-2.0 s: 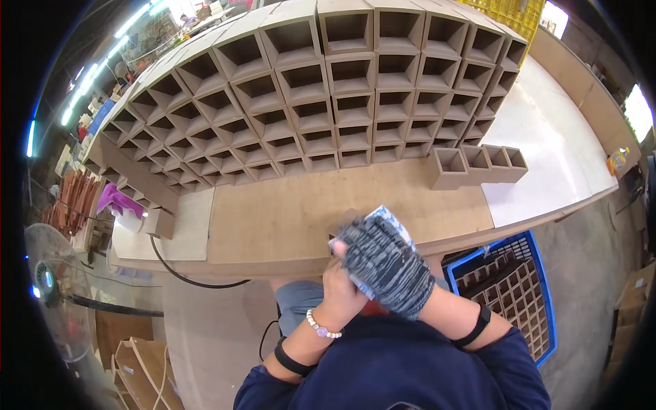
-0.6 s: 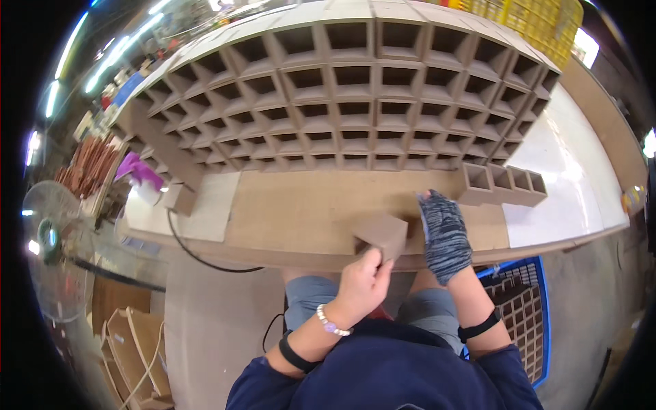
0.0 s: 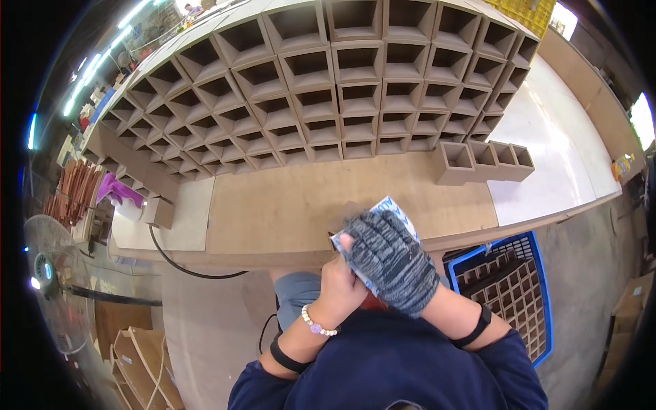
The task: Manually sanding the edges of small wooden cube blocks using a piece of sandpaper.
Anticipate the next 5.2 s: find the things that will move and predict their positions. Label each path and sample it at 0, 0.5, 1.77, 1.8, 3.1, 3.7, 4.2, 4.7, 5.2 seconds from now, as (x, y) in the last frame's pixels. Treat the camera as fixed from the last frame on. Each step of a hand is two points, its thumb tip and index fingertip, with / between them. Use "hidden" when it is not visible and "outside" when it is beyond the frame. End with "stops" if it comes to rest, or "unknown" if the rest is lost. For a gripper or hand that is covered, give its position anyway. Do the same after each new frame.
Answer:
sandpaper with blue and white backing: (375, 238) (404, 210) (423, 217) (419, 220) (414, 198) (379, 238) (411, 211) (407, 214) (408, 205)
left hand: (370, 259)/(364, 259) (339, 242)/(344, 232) (369, 264)/(370, 249) (370, 264)/(370, 249) (348, 249)/(346, 234) (371, 261)/(365, 250) (370, 270)/(370, 251) (370, 265)/(365, 258) (349, 250)/(350, 241)
right hand: (365, 250)/(353, 226) (406, 225)/(399, 183) (395, 230)/(389, 210) (392, 236)/(386, 215) (415, 207)/(409, 170) (366, 248)/(354, 217) (391, 215)/(385, 188) (393, 220)/(388, 194) (411, 209)/(402, 179)

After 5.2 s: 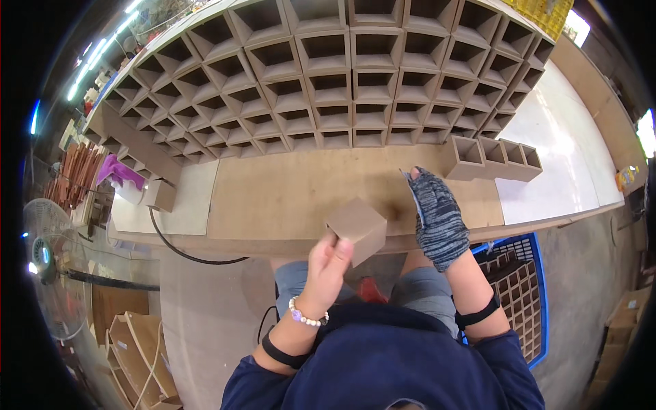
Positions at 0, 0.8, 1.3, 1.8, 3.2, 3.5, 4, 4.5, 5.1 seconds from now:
small hollow wooden cube: (357, 230) (350, 215) (356, 220) (361, 222) (351, 218) (361, 233) (371, 257) (358, 249) (365, 257)
sandpaper with blue and white backing: (416, 199) (386, 224) (394, 209) (416, 202) (380, 225) (417, 200) (415, 208) (403, 227) (423, 204)
left hand: (356, 241)/(357, 232) (368, 253)/(364, 236) (371, 253)/(367, 244) (369, 259)/(366, 242) (367, 252)/(361, 229) (348, 241)/(355, 221) (343, 232)/(364, 233) (336, 233)/(357, 234) (345, 243)/(356, 235)
right hand: (420, 203)/(412, 172) (370, 238)/(361, 207) (378, 224)/(372, 193) (394, 206)/(390, 176) (366, 241)/(355, 211) (405, 212)/(398, 186) (394, 235)/(380, 211) (387, 266)/(369, 243) (408, 214)/(398, 187)

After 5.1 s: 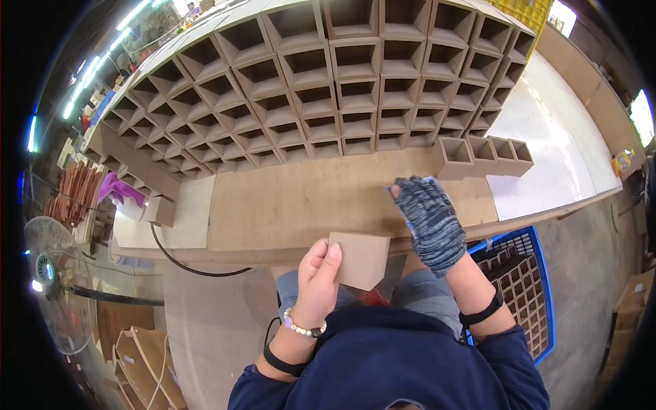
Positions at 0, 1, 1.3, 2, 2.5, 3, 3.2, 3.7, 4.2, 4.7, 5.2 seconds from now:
small hollow wooden cube: (359, 259) (353, 251) (342, 250) (349, 249) (348, 248) (357, 257) (352, 252) (369, 250) (364, 251) (370, 244) (354, 244)
sandpaper with blue and white backing: (413, 205) (403, 206) (397, 212) (382, 232) (385, 221) (401, 212) (405, 204) (419, 196) (402, 217) (406, 204) (402, 213)
left hand: (338, 247)/(349, 239) (335, 277)/(332, 248) (293, 238)/(323, 226) (343, 258)/(347, 231) (340, 270)/(342, 247) (342, 283)/(345, 258) (327, 282)/(336, 255) (348, 264)/(361, 232) (347, 279)/(352, 256) (357, 272)/(363, 255) (359, 261)/(355, 256)
right hand: (400, 216)/(388, 190) (396, 218)/(379, 189) (402, 235)/(394, 190) (382, 246)/(364, 217) (379, 248)/(361, 220) (396, 223)/(380, 194) (408, 228)/(399, 189) (414, 212)/(422, 178) (403, 226)/(392, 194) (408, 217)/(394, 186) (390, 241)/(372, 220)

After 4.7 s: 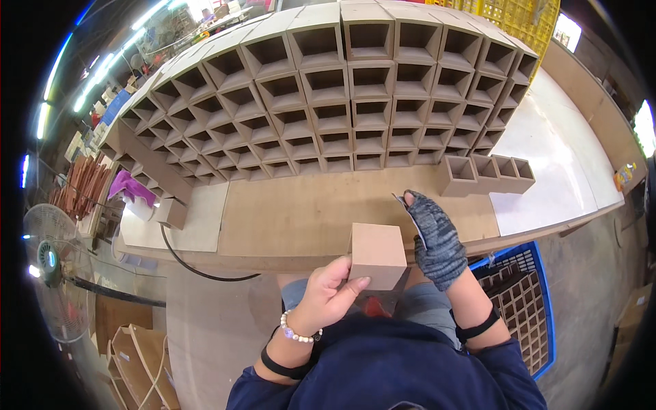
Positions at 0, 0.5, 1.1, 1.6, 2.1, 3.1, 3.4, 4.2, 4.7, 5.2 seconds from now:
small hollow wooden cube: (377, 255) (362, 255) (429, 174) stops
small hollow wooden cube: (171, 213) (171, 213) (171, 213) (171, 213) (172, 214) (358, 235) (356, 233) (356, 231) (362, 238) (361, 231)
sandpaper with blue and white backing: (412, 218) (408, 227) (449, 238) (437, 235) (431, 235) (402, 222) (382, 238) (405, 235) (426, 221) (403, 218)
left hand: (364, 281)/(370, 266) (366, 271)/(363, 267) (433, 194)/(435, 195) (219, 183)/(210, 182) (183, 212)/(185, 219) (372, 260)/(365, 259) (373, 260)/(371, 251) (371, 260)/(369, 256) (369, 262)/(368, 248) (369, 254)/(368, 243)
right hand: (413, 230)/(401, 202) (396, 252)/(380, 233) (453, 257)/(449, 239) (446, 254)/(439, 236) (440, 253)/(435, 229) (378, 228)/(372, 205) (368, 251)/(360, 225) (372, 257)/(362, 227) (398, 229)/(396, 205) (396, 243)/(381, 212)

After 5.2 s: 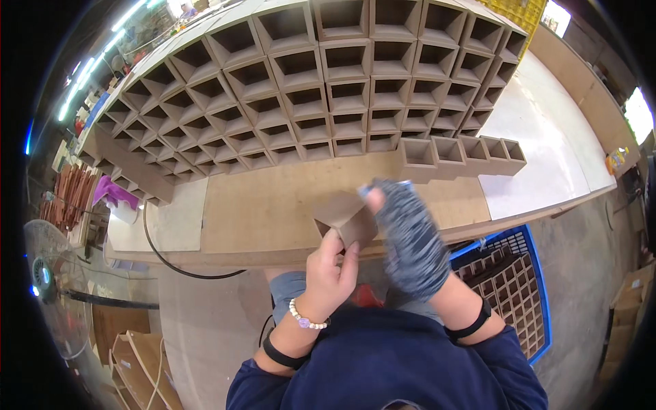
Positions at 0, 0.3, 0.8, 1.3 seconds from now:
sandpaper with blue and white backing: (387, 205) (405, 208) (378, 229) (386, 214)
left hand: (355, 244)/(353, 232) (361, 255)/(358, 241) (366, 257)/(361, 250) (371, 255)/(363, 254)
right hand: (381, 231)/(363, 199) (391, 213)/(387, 190) (366, 245)/(356, 216) (372, 227)/(361, 206)

